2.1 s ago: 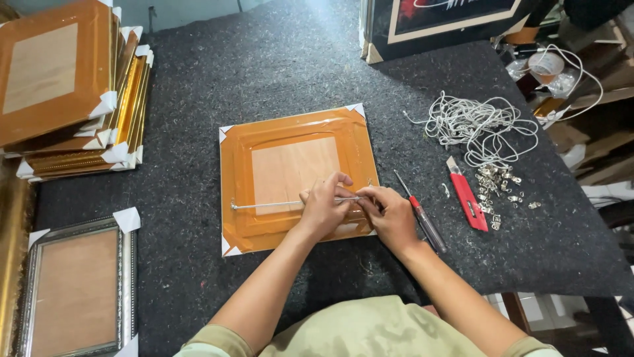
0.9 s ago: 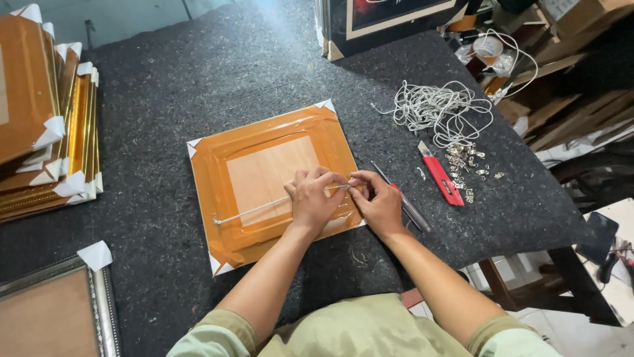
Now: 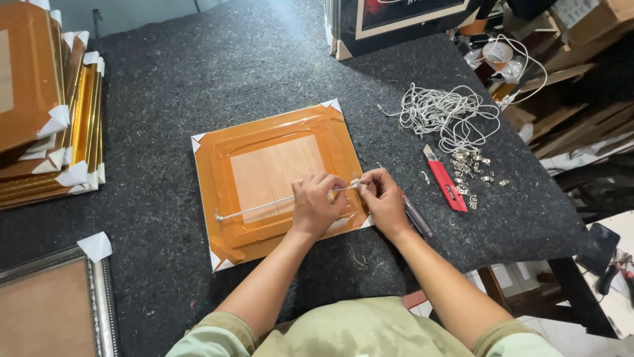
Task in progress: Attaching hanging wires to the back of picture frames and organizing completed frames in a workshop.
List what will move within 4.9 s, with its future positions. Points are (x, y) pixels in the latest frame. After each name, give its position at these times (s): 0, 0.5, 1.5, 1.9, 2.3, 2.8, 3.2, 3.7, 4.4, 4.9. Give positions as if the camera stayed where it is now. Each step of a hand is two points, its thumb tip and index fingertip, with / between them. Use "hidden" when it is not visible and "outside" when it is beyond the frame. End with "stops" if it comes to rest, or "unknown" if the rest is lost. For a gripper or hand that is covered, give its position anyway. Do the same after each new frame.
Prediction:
left hand: (344, 195)/(345, 189) (348, 193)/(350, 189) (346, 192)/(341, 192) (333, 194)/(337, 185) (328, 193)/(333, 192) (337, 195)/(337, 187) (342, 194)/(338, 192) stops
right hand: (361, 186)/(364, 182) (352, 192)/(360, 186) (358, 184)/(357, 181) (346, 194)/(345, 189) (342, 196)/(340, 190) (345, 194)/(339, 189) (345, 193)/(337, 188) (347, 193)/(341, 183) (349, 194)/(342, 178) (351, 192)/(353, 175)

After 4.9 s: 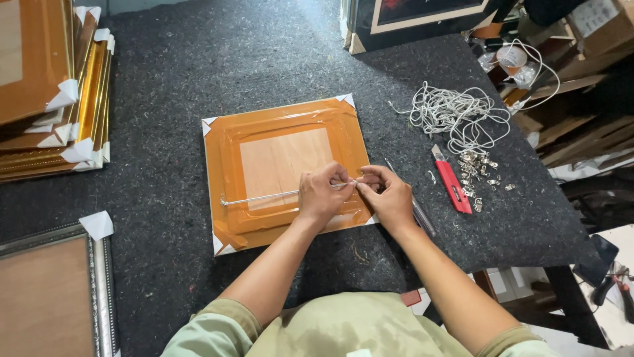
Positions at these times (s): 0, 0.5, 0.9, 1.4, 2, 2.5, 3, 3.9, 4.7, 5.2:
right hand: (358, 186)/(361, 170) (359, 185)/(372, 183) (368, 185)/(364, 175) (364, 180)/(359, 173) (356, 176)/(360, 172) (357, 175)/(358, 169) (362, 181)/(359, 169) (355, 180)/(366, 177) (355, 177)/(370, 177) (368, 168)/(369, 163)

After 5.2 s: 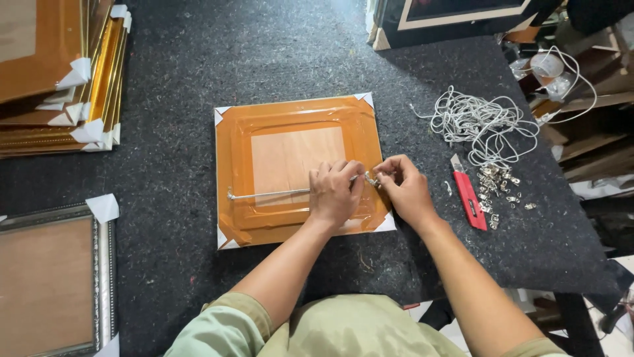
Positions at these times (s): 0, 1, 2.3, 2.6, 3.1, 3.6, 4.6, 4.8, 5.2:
right hand: (382, 176)/(384, 171) (375, 176)/(368, 169) (372, 170)/(367, 172) (367, 176)/(370, 176) (372, 173)/(370, 168) (368, 173)/(375, 171) (373, 173)/(378, 175) (379, 173)/(382, 179) (377, 183)/(385, 181)

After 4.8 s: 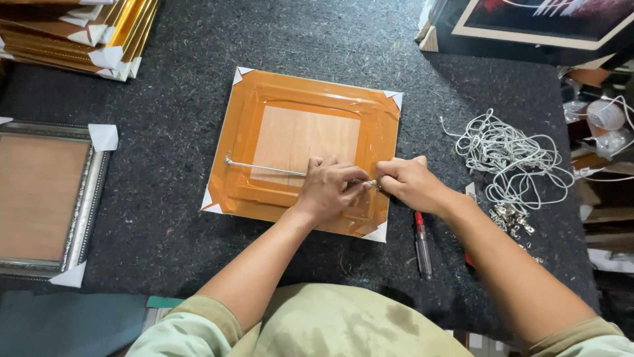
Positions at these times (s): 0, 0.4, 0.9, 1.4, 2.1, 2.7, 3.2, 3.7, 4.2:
gold and black picture frame with taped back: (305, 151) (305, 151) (305, 151) (305, 151) (304, 153) (308, 155) (308, 171) (322, 103) (279, 163)
white hanging cord: (298, 174) (297, 174) (299, 175) (289, 181) (280, 202) (286, 204) (286, 204) (286, 204) hidden
left hand: (365, 187)/(366, 182) (366, 187)/(366, 185) (366, 188)/(360, 193) (347, 207)/(344, 196) (286, 235)/(291, 205) (172, 225)/(151, 193) (185, 213)/(195, 188) (86, 151)/(159, 142) (126, 183)/(171, 180)
right hand: (385, 180)/(386, 188) (379, 191)/(388, 191) (380, 185)/(400, 199) (370, 207)/(380, 214) (356, 222)/(378, 198) (368, 222)/(384, 201) (390, 194)/(377, 196) (477, 155)/(438, 144) (380, 98)/(378, 85)

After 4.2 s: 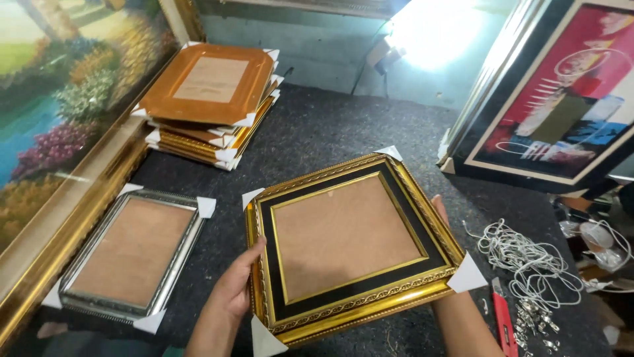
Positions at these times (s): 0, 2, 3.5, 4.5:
gold and black picture frame with taped back: (347, 241) (131, 253) stops
left hand: (265, 238)/(283, 242) (50, 272)/(30, 284) (296, 218)/(297, 197) (218, 134)/(224, 133)

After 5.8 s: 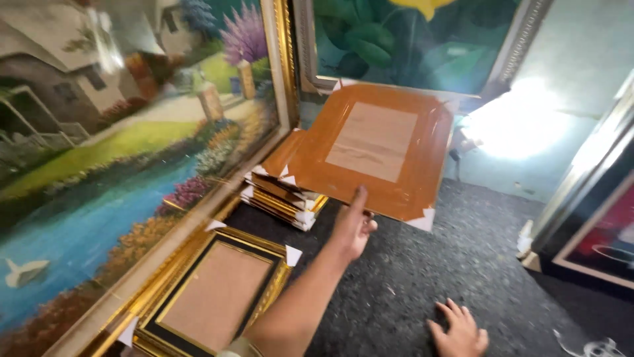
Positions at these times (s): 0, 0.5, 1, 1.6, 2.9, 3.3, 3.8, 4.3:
picture frame with orange taped back: (371, 142) (440, 214) (418, 304) (405, 323) (408, 330) stops
left hand: (363, 187)/(369, 199) (454, 313)/(452, 312) (361, 299)/(369, 288) outside (331, 309)/(331, 302) (379, 336)/(382, 326) outside outside
right hand: (437, 323)/(436, 303) (506, 308)/(495, 286) (530, 322)/(514, 325) outside/(495, 355) outside outside outside outside

